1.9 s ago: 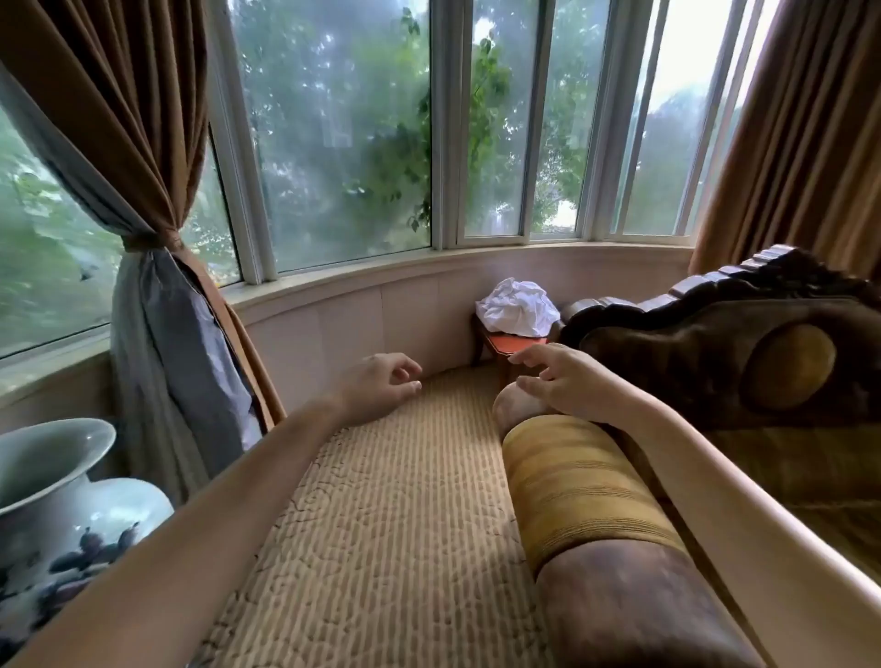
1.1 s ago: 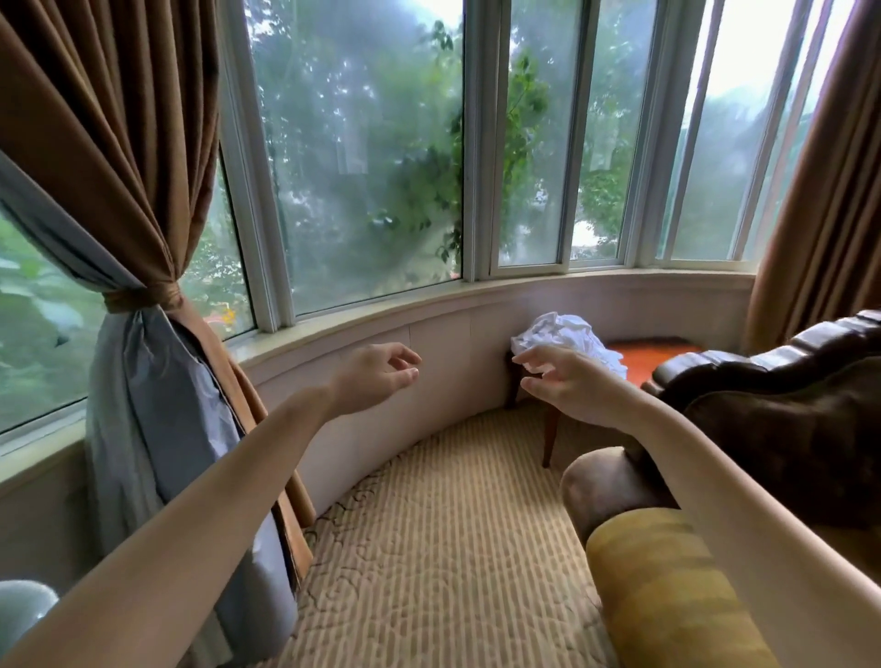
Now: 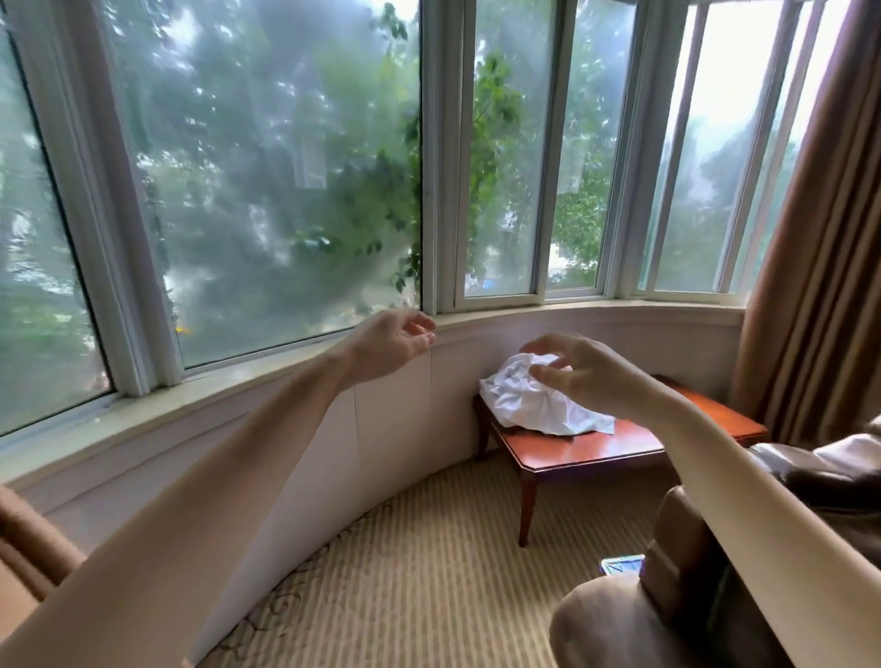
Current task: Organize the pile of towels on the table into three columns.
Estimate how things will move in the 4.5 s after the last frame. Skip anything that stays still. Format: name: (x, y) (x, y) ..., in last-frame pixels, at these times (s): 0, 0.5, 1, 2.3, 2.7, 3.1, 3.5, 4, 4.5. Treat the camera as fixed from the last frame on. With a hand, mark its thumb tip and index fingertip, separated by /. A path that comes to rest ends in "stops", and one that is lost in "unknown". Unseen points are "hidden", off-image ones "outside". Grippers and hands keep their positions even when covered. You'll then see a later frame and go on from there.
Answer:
left hand: (430, 336)/(436, 328) (444, 340)/(448, 336) (426, 295)/(431, 293) (487, 297)/(489, 298) (533, 290)/(537, 292) (575, 306)/(580, 308) (607, 307)/(611, 308) (588, 309)/(591, 311) (566, 307)/(567, 308)
right hand: (527, 368)/(515, 351) (503, 370)/(496, 359) (475, 300)/(472, 293) (521, 307)/(518, 304) (562, 301)/(561, 299) (595, 313)/(598, 312) (636, 316)/(637, 314) (631, 317)/(628, 315) (612, 309)/(609, 308)

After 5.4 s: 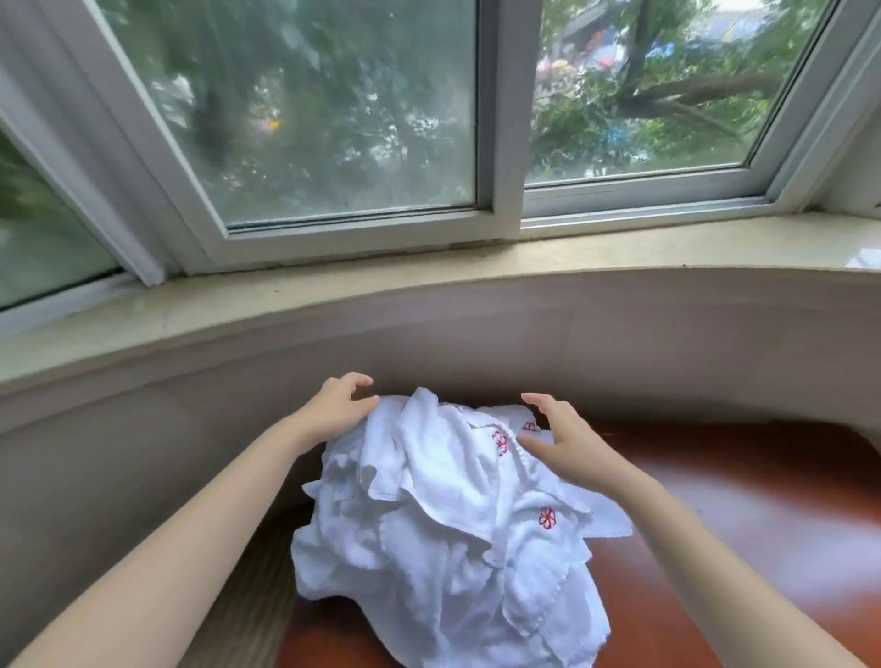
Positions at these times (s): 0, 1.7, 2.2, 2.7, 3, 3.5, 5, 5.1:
pile of crumpled white towels: (447, 544) (444, 545) (356, 524) (356, 524) (356, 524) (356, 524) (500, 542) (513, 537)
bunch of white towels with red flower marks: (461, 482) (430, 483) (483, 470) (666, 497) (683, 525) (669, 525) stops
right hand: (516, 433)/(520, 393) (470, 458)/(494, 446) (527, 448)/(548, 442) (711, 459)/(738, 443) (699, 525)/(715, 508) (580, 493)/(586, 479) (536, 488)/(547, 490) (560, 473)/(573, 474)

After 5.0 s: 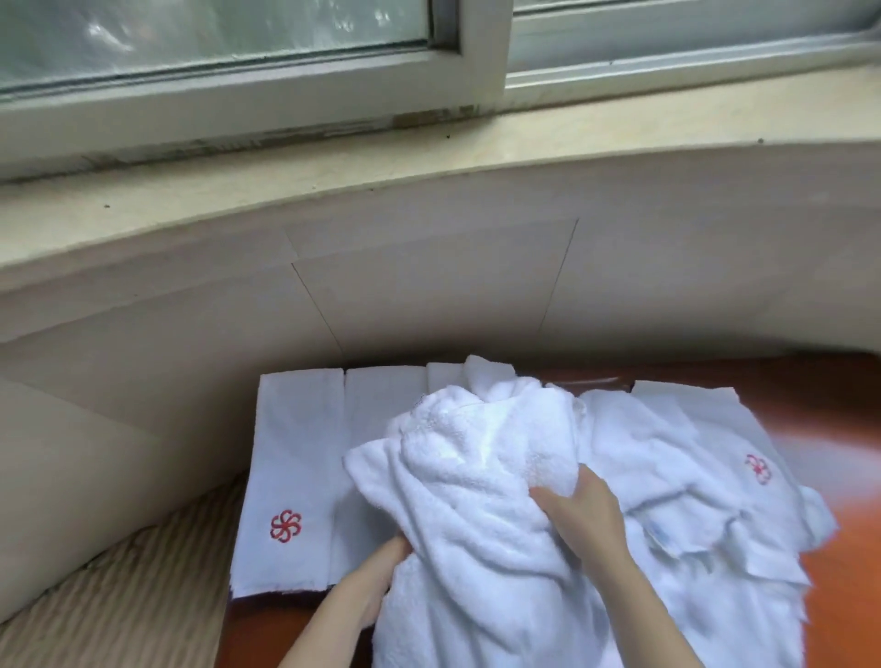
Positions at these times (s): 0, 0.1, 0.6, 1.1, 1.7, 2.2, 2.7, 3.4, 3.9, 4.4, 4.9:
pile of crumpled white towels: (482, 510) (496, 508) (662, 505) (652, 520) (650, 522) (656, 524) (667, 526) (691, 535) stops
right hand: (533, 485)/(548, 484) (572, 473)/(589, 471) (857, 510)/(864, 458) (768, 586)/(781, 534) (664, 544)/(692, 480) (660, 544)/(694, 484) (542, 560)/(530, 507) (582, 605)/(565, 553) (515, 542)/(523, 538) (509, 543)/(513, 539) (511, 564)/(512, 563)

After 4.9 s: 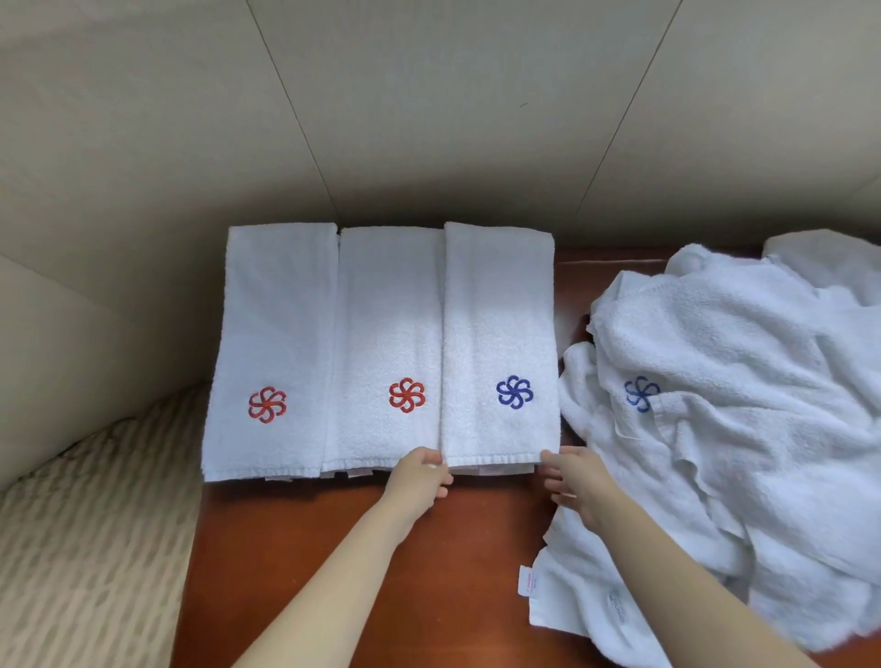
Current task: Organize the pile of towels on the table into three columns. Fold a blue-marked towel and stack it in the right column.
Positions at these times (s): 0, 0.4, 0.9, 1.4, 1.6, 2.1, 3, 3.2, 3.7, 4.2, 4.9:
pile of crumpled white towels: (736, 434) (736, 434) (736, 434) (761, 452) (747, 452) (694, 446) (756, 525) (760, 499) (769, 507) (782, 588) (790, 579)
folded white towel with blue flower: (501, 344) (500, 349) (500, 349) (500, 349) (500, 349) (502, 345) (532, 483) (539, 487) stops
left hand: (441, 460)/(445, 454) (431, 451)/(446, 445) (531, 474)/(542, 462) (554, 466)/(583, 467) (521, 421)/(543, 414) (510, 382)/(520, 378) (546, 577)/(551, 540) (607, 596)/(616, 565) (655, 583)/(666, 556) (652, 622)/(655, 594) (671, 626)/(672, 596)
right hand: (541, 455)/(541, 455) (578, 465)/(570, 457) (626, 498)/(610, 488) (619, 504)/(600, 465) (569, 451)/(569, 406) (534, 395)/(528, 399) (722, 563)/(737, 540) (759, 565)/(780, 533) (745, 527)/(759, 534) (765, 602)/(773, 626) (792, 613)/(820, 562)

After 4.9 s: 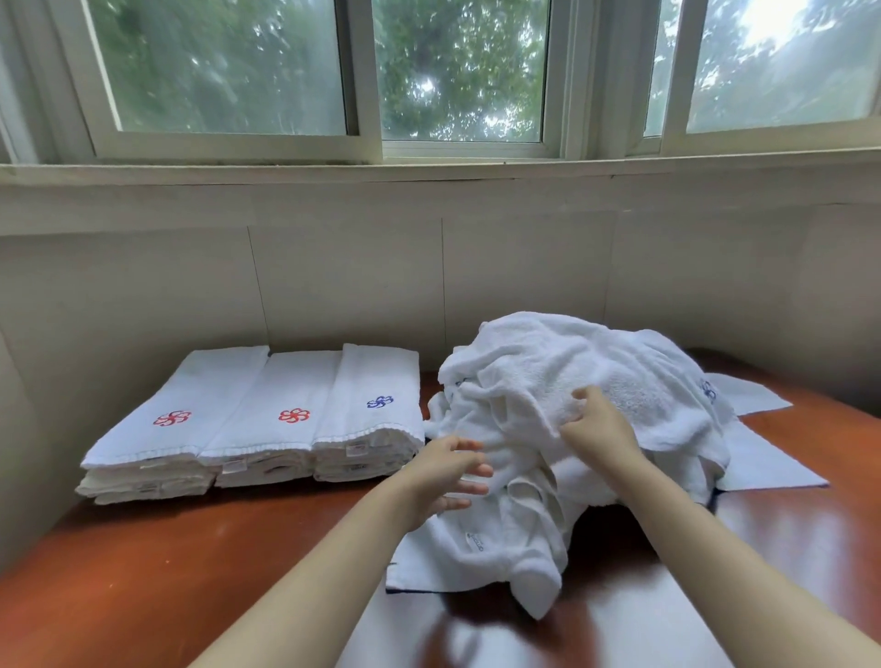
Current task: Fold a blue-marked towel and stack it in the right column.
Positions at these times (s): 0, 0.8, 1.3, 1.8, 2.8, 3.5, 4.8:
pile of crumpled white towels: (571, 420) (604, 414) (584, 361) (584, 361) (567, 420) (571, 415) (588, 435)
loose white towel with blue flower: hidden (632, 388) (582, 433) (440, 550) (411, 621) (413, 615) (367, 623)
left hand: (482, 455)/(486, 446) (521, 398)/(503, 386) (293, 379)/(297, 348) (132, 545)/(146, 542) (474, 534)/(447, 514) (411, 548)/(398, 545) (362, 508)/(350, 486)
right hand: (572, 428)/(571, 390) (551, 415)/(584, 439) (498, 479)/(497, 484) (440, 524)/(432, 517) (509, 516)/(524, 448) (579, 470)/(578, 430) (564, 522)/(565, 508)

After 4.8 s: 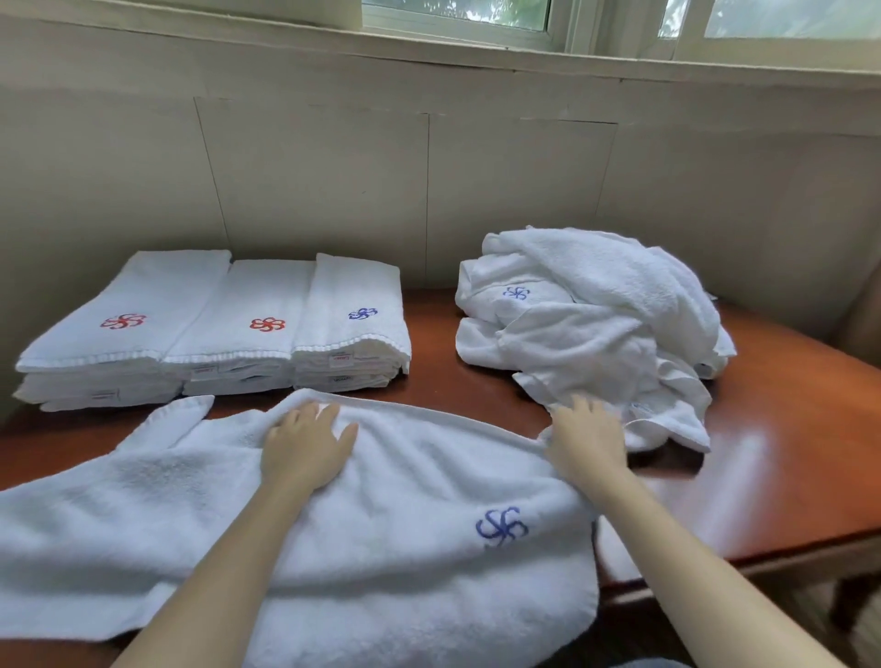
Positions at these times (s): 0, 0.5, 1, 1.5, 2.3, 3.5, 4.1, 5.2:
loose white towel with blue flower: (358, 523) (318, 534) (295, 530) (298, 540) (327, 205) (328, 479) (355, 496) (339, 519)
left hand: (350, 418)/(334, 397) (279, 427)/(246, 414) (155, 461)/(149, 415) (161, 468)/(168, 415) (82, 166)/(33, 187) (246, 462)/(240, 477) (348, 418)/(341, 433) (449, 482)/(464, 470)
right hand: (554, 431)/(554, 420) (479, 449)/(483, 439) (418, 417)/(396, 375) (443, 427)/(436, 406) (605, 180)/(581, 181) (516, 447)/(504, 443) (585, 431)/(567, 401) (496, 446)/(492, 427)

